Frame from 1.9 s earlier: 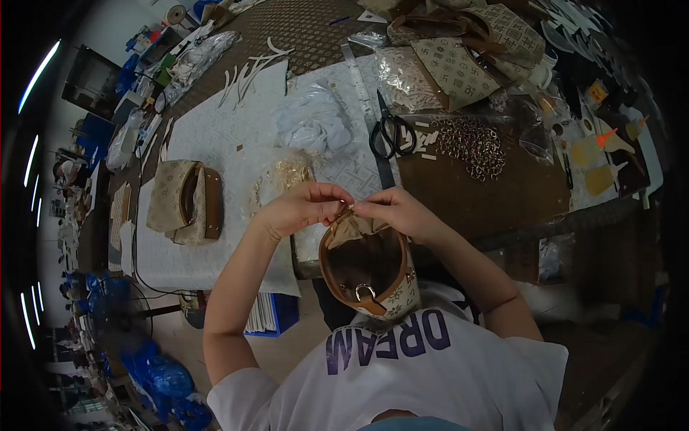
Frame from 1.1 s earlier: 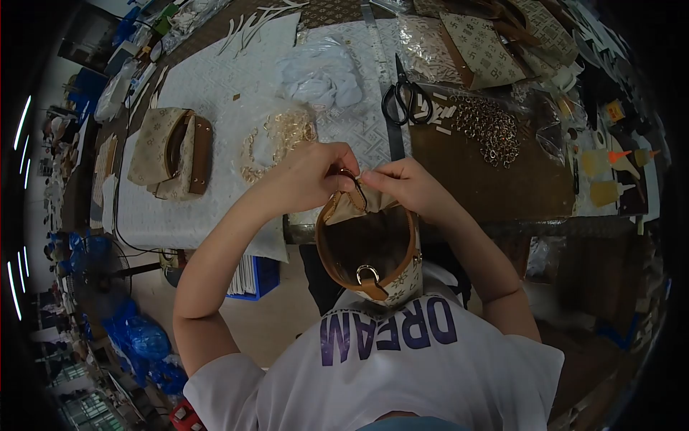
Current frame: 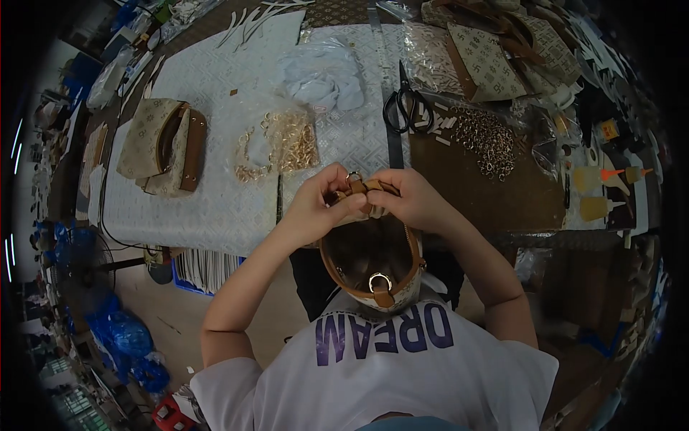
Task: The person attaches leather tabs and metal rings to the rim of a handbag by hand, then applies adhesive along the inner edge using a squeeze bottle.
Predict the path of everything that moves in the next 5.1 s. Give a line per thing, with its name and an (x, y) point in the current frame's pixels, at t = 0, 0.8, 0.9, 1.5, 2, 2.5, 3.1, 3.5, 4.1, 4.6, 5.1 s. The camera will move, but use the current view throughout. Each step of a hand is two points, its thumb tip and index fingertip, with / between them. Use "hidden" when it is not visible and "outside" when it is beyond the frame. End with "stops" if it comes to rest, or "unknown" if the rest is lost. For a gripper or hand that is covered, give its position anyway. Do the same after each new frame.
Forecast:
beige patterned handbag with brown trim: (371, 251) (383, 202) (346, 181) (155, 153) stops
beige patterned handbag with brown trim: (487, 62) (487, 62) (487, 62) (486, 67) (462, 57) (362, 189) (358, 197) (359, 197) (345, 218) (347, 212) (357, 238)
gold metal D-ring: (354, 178) (371, 126) hidden hidden hidden hidden hidden hidden hidden hidden hidden
gold metal D-ring: hidden hidden hidden hidden hidden hidden hidden (260, 119) (311, 115) (327, 124) (326, 177)
left hand: (365, 202)/(357, 190) (336, 214)/(309, 154) (282, 197)/(274, 147) (127, 165)/(124, 152) (161, 110)/(157, 91) (334, 165)/(323, 123) (265, 145)/(262, 139) (261, 130)/(257, 123) (314, 126)/(311, 108) (328, 144)/(320, 109) (304, 181)/(320, 170)
right hand: (365, 198)/(369, 201) (364, 151)/(359, 143) (341, 142)/(338, 116) (522, 90)/(541, 91) (497, 51)/(500, 52) (382, 248)/(380, 211) (313, 146)/(309, 126) (314, 127)/(314, 111) (318, 132)/(317, 113) (352, 154)/(336, 118) (350, 169)/(359, 184)

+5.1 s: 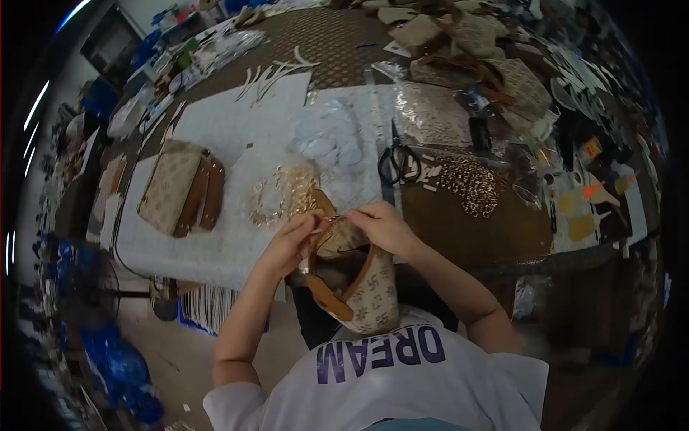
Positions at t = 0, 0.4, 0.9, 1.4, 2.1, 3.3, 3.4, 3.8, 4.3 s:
beige patterned handbag with brown trim: (355, 275) (355, 286) (354, 285) (350, 287) (353, 285) (352, 283) (354, 285) (385, 282) (370, 249)
gold metal D-ring: (328, 220) (332, 233) (333, 226) (331, 230) (334, 226) (334, 226) (335, 226) (342, 220) (376, 293)
left hand: (310, 223)/(323, 214) (328, 230)/(340, 224) (334, 235)/(343, 228) (332, 240)/(334, 231) (342, 241)/(336, 224) (340, 234)/(333, 238) (342, 235)/(336, 236) (366, 285)/(395, 276) (341, 214)/(346, 194)
right hand: (347, 212)/(355, 225) (347, 229)/(352, 243) (350, 227)/(348, 239) (346, 229)/(350, 244) (347, 241)/(349, 242) (342, 251)/(350, 245) (342, 251)/(351, 245) (380, 195)/(363, 186) (381, 216)/(364, 193)

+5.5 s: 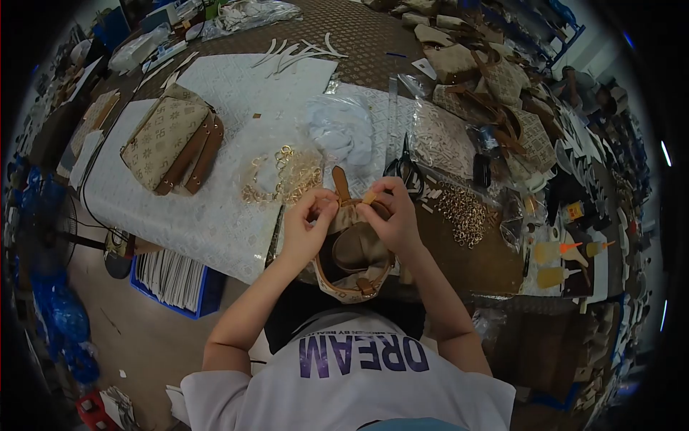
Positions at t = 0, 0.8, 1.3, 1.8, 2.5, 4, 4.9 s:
beige patterned handbag with brown trim: (354, 250) (360, 284) (361, 291) (359, 292) (369, 287) (345, 290) (349, 290)
gold metal D-ring: hidden hidden hidden (350, 332) (362, 323) (322, 326) (328, 323)
gold metal D-ring: hidden hidden hidden (350, 208) (371, 228) (345, 235) (352, 230)
left hand: (334, 204)/(335, 200) (341, 228)/(353, 238) (277, 188)/(283, 180) (349, 214)/(353, 200) (365, 237)/(366, 225) (342, 225)/(350, 224) (355, 240)/(360, 234)
right hand: (365, 204)/(371, 194) (369, 225)/(352, 212) (359, 237)/(347, 222) (349, 229)/(354, 211) (387, 235)/(376, 228) (360, 235)/(356, 232) (366, 235)/(357, 247)

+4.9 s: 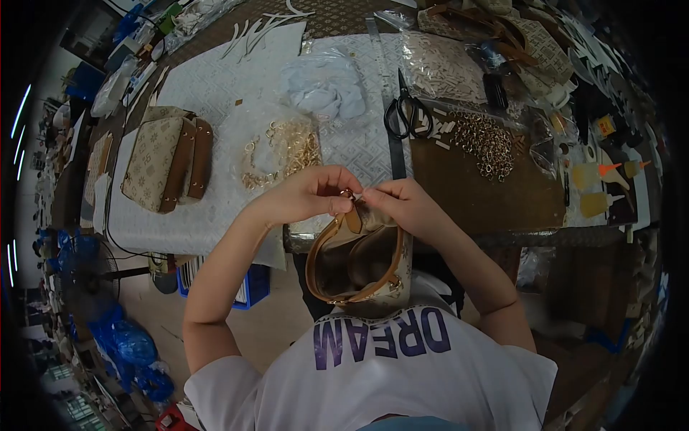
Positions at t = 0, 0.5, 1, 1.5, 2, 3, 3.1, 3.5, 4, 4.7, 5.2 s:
beige patterned handbag with brown trim: (361, 261) (360, 257) (360, 254) (362, 255) (356, 257) (138, 151) (149, 148) (146, 137) stops
gold metal D-ring: (342, 302) (340, 302) (350, 301) (361, 298) (360, 301) hidden hidden hidden hidden hidden hidden
left hand: (352, 206)/(358, 196) (352, 203)/(350, 196) (354, 212)/(350, 189) (358, 217)/(345, 188) (356, 209)/(346, 199) (140, 153)/(141, 139) (161, 147)/(158, 137) (498, 296)/(499, 285) (554, 370)/(534, 365) (559, 333)/(536, 329) (315, 181)/(323, 206)
right hand: (366, 195)/(363, 210) (365, 197)/(361, 211) (364, 208)/(361, 203) (366, 209)/(366, 203) (359, 220)/(366, 207) (365, 196)/(355, 188) (339, 218)/(327, 217) (281, 271)/(271, 274) (356, 239)/(346, 235) (328, 237)/(319, 234) (448, 31)/(462, 15)

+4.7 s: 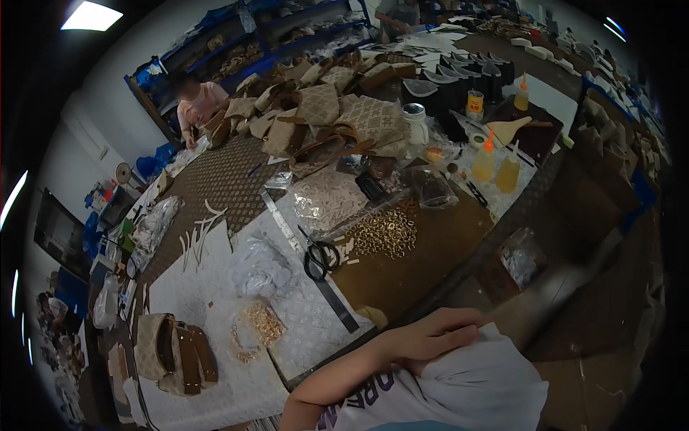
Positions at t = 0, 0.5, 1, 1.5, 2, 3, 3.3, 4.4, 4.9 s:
beige grid-patterned handbag with brown trim: (320, 154) (318, 157) (270, 196) (346, 314) (340, 322) (343, 323) (334, 328) (335, 336) (336, 334)
left hand: (475, 331)/(467, 340) (268, 341)/(283, 353) (209, 338)/(226, 335) (287, 321)/(271, 302) (284, 326)/(273, 321) (269, 326)/(271, 320) (257, 310)/(241, 302) (270, 329)/(270, 326) (241, 330)/(239, 326)
right hand: (309, 370)/(302, 372) (306, 176)/(306, 155) (263, 213)/(267, 198) (309, 314)/(294, 293) (288, 315)/(279, 304) (279, 310)/(271, 312) (279, 311)/(270, 311) (277, 315)/(259, 315) (268, 332)/(256, 323)

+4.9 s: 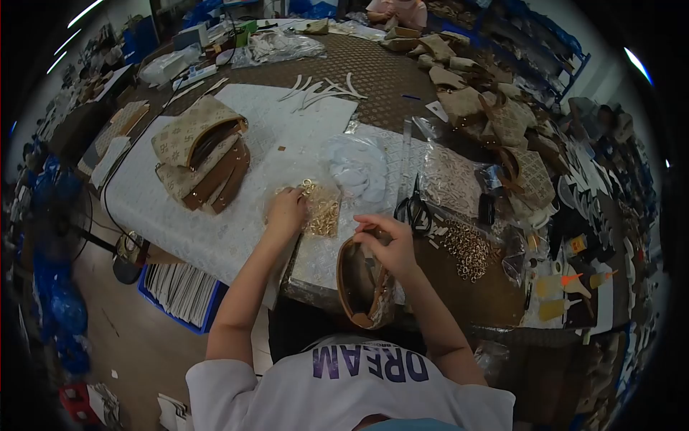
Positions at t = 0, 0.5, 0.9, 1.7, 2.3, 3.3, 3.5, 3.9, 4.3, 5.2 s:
beige grid-patterned handbag with brown trim: (366, 280) (374, 289) (378, 288) (371, 289) (376, 280) (363, 317) (364, 314) stops
gold metal D-ring: hidden (320, 184) (333, 192) (367, 215) (380, 232) (365, 259) (364, 256) (367, 248) stops
left hand: (300, 199)/(300, 193) (322, 187)/(323, 182) (372, 221)/(373, 214) (378, 226)/(380, 211) (371, 243)/(367, 232) (365, 251)/(370, 253) (362, 249)/(370, 248) (368, 257)/(371, 250) (365, 259)/(367, 251) (364, 255)/(365, 249)
right hand: (358, 235)/(357, 217) (368, 220)/(371, 207) (374, 220)/(377, 207) (372, 224)/(375, 219) (395, 235)/(393, 229) (377, 259)/(375, 259) stops

